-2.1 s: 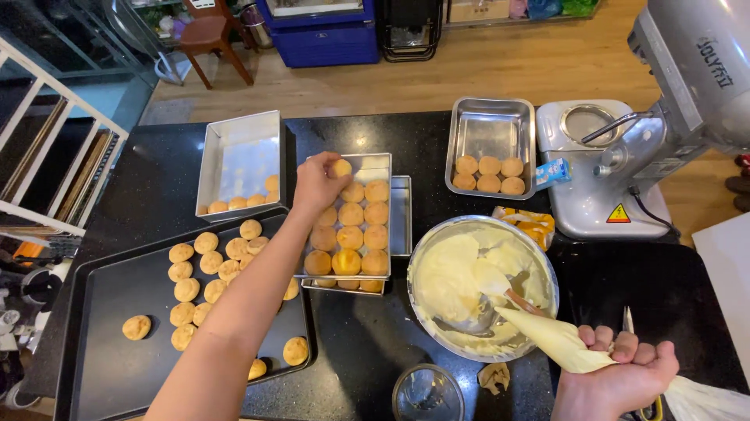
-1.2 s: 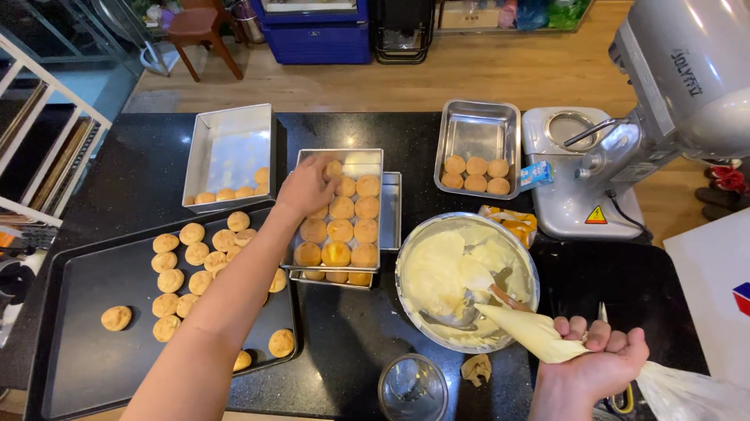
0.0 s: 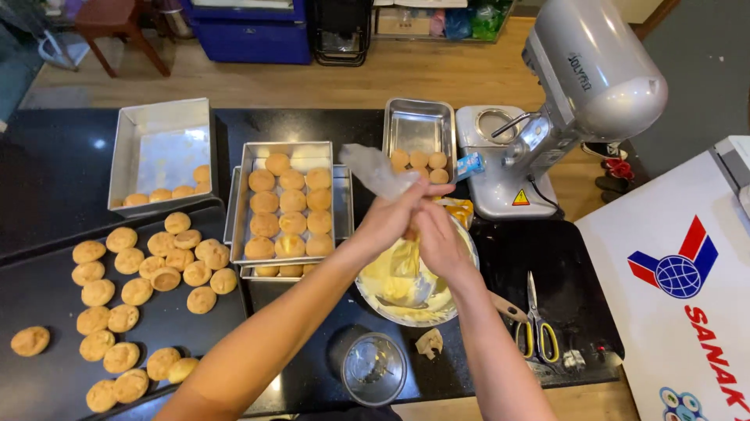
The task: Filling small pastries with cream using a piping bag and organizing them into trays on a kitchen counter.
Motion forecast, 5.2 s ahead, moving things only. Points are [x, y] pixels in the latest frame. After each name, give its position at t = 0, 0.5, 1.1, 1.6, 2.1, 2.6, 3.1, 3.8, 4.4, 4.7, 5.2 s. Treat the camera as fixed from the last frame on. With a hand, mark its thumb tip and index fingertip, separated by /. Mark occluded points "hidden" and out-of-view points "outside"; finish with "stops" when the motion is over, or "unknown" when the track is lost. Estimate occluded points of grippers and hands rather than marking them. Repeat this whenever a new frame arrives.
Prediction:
cream-filled piping bag: [410, 216] [466, 212] [465, 266] [465, 326] [452, 313] [429, 299] [435, 297] [448, 292] [466, 290] stops
small round golden pastry: [123, 318] [123, 318] [129, 315] [134, 313] [285, 289] [340, 283] [348, 281] [370, 278] [389, 278] stops
left hand: [427, 178]/[453, 190] [455, 213]/[480, 249] [126, 317]/[128, 315] [133, 307]/[125, 306] [272, 292]/[269, 274] [327, 292]/[332, 263] [350, 302]/[337, 261] [377, 299]/[363, 260] [401, 298]/[382, 261] stops
right hand: [413, 222]/[409, 226] [424, 229]/[426, 220] [493, 240]/[481, 255] [519, 316]/[470, 312] [531, 300]/[480, 324] [514, 277]/[462, 313] [516, 270]/[468, 310] [520, 253]/[487, 300] [537, 256]/[504, 296] [537, 256]/[504, 295] [527, 251]/[498, 292]

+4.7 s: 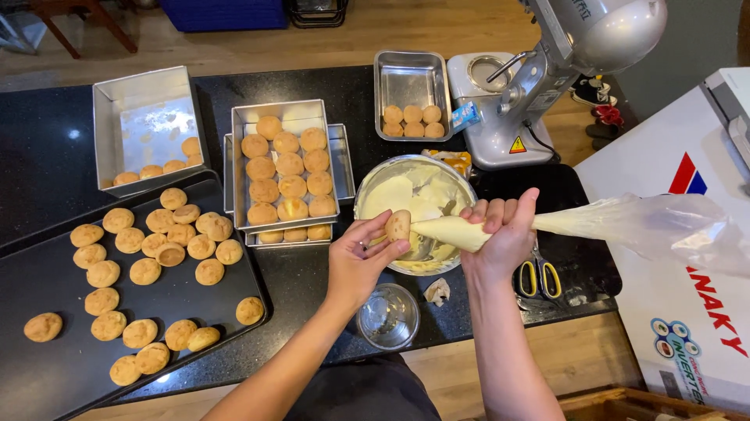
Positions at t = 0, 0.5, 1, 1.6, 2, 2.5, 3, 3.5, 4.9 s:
cream-filled piping bag: [471, 233] [467, 231] [466, 230] [464, 230] [464, 232] [465, 236] [478, 248] [519, 278] [519, 281]
small round golden pastry: [398, 226] [396, 224] [396, 223] [395, 223] [397, 225] [397, 227] [399, 228] [426, 269] [363, 192]
left hand: [411, 246]/[388, 212] [407, 243]/[385, 210] [408, 242]/[387, 210] [406, 244]/[385, 212] [408, 244]/[387, 212] [407, 246]/[388, 214] [411, 242]/[399, 218] [429, 284]/[437, 262] [369, 202]/[360, 171]
right hand: [539, 191]/[508, 232] [529, 188]/[502, 230] [522, 187]/[499, 229] [524, 186]/[500, 228] [519, 191]/[498, 232] [522, 196]/[499, 236] [535, 214]/[507, 246] [577, 261]/[550, 284] [571, 270]/[538, 282]

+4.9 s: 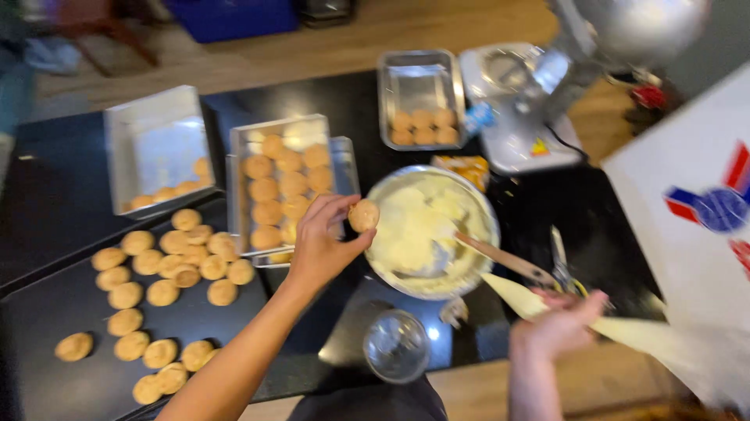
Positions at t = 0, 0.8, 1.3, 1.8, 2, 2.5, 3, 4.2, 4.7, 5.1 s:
cream-filled piping bag: [537, 308] [505, 279] [494, 277] [499, 287] [501, 290] [498, 290] [486, 286] [491, 245] [500, 243] [494, 243]
small round golden pastry: [273, 146] [273, 146] [273, 146] [273, 146] [273, 146] [273, 146] [273, 146] [274, 22] [319, 49] [290, 73]
small round golden pastry: [364, 215] [297, 139] [296, 140] [301, 140] [298, 141] [293, 143] [293, 143] [295, 11] [338, 46] [309, 71]
rectangular metal tray full of pastries: [285, 185] [285, 185] [285, 185] [285, 185] [285, 185] [285, 185] [285, 185] [307, 49] [337, 77] [307, 101]
left hand: [368, 229]/[357, 198] [302, 145]/[285, 127] [287, 152]/[279, 134] [288, 149]/[304, 123] [291, 151]/[295, 126] [295, 146]/[286, 131] [230, 186]/[227, 205] [279, 65]/[265, 91] [306, 73]/[283, 91] [277, 105]/[257, 117]
right hand: [597, 298]/[559, 311] [560, 257]/[531, 283] [549, 252]/[520, 279] [553, 264]/[519, 290] [556, 267]/[522, 291] [550, 265]/[517, 290] [540, 261]/[516, 287] [543, 217]/[512, 245] [553, 218]/[523, 242] [545, 218]/[517, 243]

